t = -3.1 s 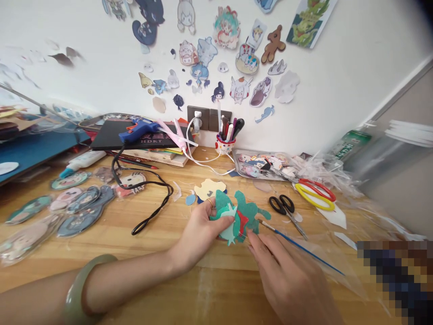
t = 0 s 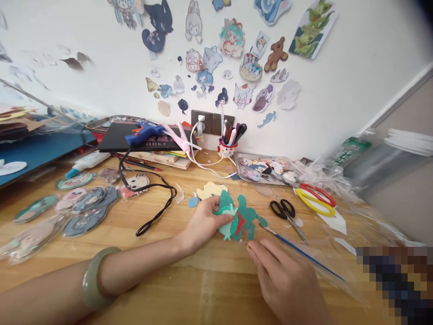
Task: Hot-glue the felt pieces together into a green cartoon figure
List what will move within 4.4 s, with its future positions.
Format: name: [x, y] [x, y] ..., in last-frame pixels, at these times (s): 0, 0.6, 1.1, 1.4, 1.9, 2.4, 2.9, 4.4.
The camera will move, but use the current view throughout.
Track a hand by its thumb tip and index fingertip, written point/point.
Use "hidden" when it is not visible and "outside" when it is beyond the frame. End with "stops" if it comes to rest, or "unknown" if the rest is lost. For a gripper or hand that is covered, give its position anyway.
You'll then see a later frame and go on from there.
green felt cartoon figure: [237, 218] [239, 243] [239, 248] [239, 248] [242, 247] [262, 252] [290, 247] [279, 257]
small yellow-handled craft tool: [248, 246] [266, 248] [255, 247] [266, 241] [251, 232] [272, 245] [307, 236] [320, 243]
left hand: [238, 217]/[235, 210] [244, 223]/[241, 199] [241, 225]/[237, 235] [237, 193]/[223, 202] unknown
right hand: [257, 253]/[247, 250] [260, 255]/[256, 240] [261, 252]/[252, 241] [260, 241]/[259, 237] [231, 249]/[248, 234] [258, 241]/[264, 232] [290, 227]/[291, 228] [284, 235]/[285, 216]

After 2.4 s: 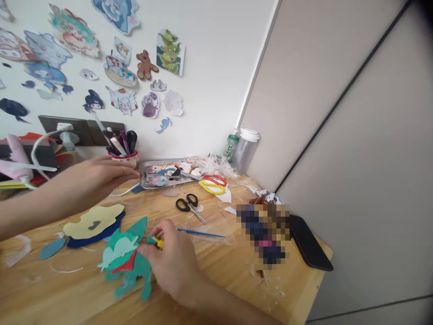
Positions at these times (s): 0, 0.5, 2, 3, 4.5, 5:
green felt cartoon figure: [129, 259] [143, 240] [123, 258] [111, 263] [111, 260] [110, 246]
small yellow-handled craft tool: [159, 242] [181, 219] [185, 221] [173, 230] [190, 222] [171, 233]
right hand: [139, 248]/[151, 234] [163, 219]/[170, 218] [158, 228]/[162, 210] [162, 224]/[154, 230] [180, 203]/[177, 214] [146, 235]/[140, 235]

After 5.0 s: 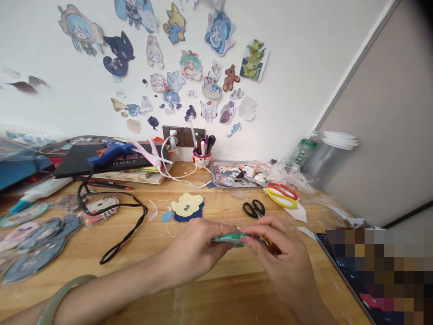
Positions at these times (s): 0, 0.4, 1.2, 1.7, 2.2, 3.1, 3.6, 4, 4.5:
green felt cartoon figure: [230, 239] [232, 234] [220, 227] [224, 230] [233, 254] [229, 214] [238, 207] [238, 206] [235, 207]
small yellow-handled craft tool: [269, 244] [288, 241] [316, 233] [281, 236] [302, 226] [265, 239] [274, 235] [272, 233] [267, 235]
left hand: [236, 243]/[248, 244] [234, 236]/[246, 227] [222, 242]/[238, 236] [228, 250]/[238, 257] [232, 281]/[233, 291] [217, 195]/[225, 206] [235, 229]/[233, 223] [232, 224]/[232, 220] [217, 196]/[217, 192]
right hand: [244, 237]/[239, 235] [280, 213]/[275, 229] [288, 215]/[279, 226] [265, 221]/[266, 243] [278, 212]/[277, 233] [242, 231]/[241, 245] [246, 225]/[246, 239] [246, 225]/[244, 235] [242, 227]/[241, 239]

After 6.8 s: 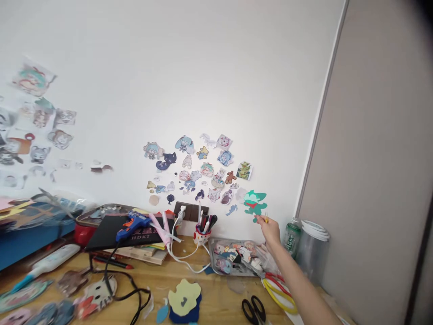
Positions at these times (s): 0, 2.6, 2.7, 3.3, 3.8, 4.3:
green felt cartoon figure: [255, 205] [200, 313] [203, 323] outside outside outside
small yellow-handled craft tool: [266, 219] hidden outside outside outside outside
right hand: [257, 214]/[258, 213] [246, 311]/outside [250, 312]/outside outside outside outside

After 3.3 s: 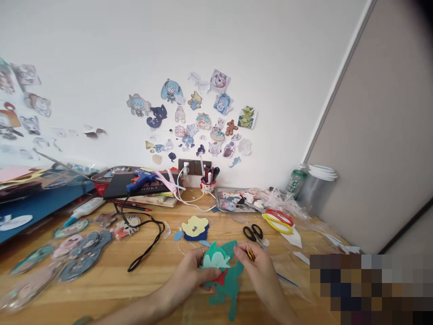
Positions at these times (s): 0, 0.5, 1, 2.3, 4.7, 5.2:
green felt cartoon figure: [223, 275] [219, 271] [216, 259] [215, 261] outside outside
small yellow-handled craft tool: [250, 254] [248, 257] [255, 258] [249, 254] outside outside
left hand: [226, 270]/[221, 264] [218, 263]/[216, 264] [210, 263]/[218, 258] [202, 269]/[214, 271] unknown
right hand: [235, 246]/[235, 256] [235, 245]/[238, 258] [236, 248]/[234, 251] [236, 242]/[239, 259] outside outside

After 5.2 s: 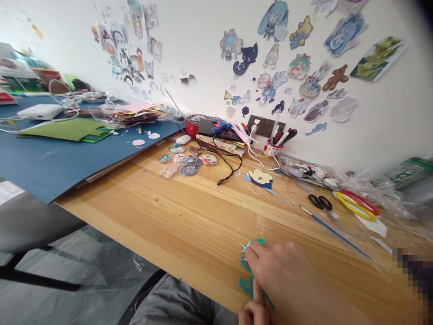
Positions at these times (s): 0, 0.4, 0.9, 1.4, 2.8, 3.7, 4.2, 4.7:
green felt cartoon figure: [252, 269] [255, 273] [260, 279] stops
small yellow-handled craft tool: [266, 258] [279, 254] [282, 289] [263, 280] [264, 277] [299, 267] [293, 283] [284, 289]
right hand: [261, 274]/[252, 274] [281, 256]/[275, 263] [296, 305]/[282, 290] [280, 297]/[262, 278] [275, 284]/[262, 277] [303, 273]/[297, 276] [304, 288]/[291, 283] [301, 298]/[285, 296]

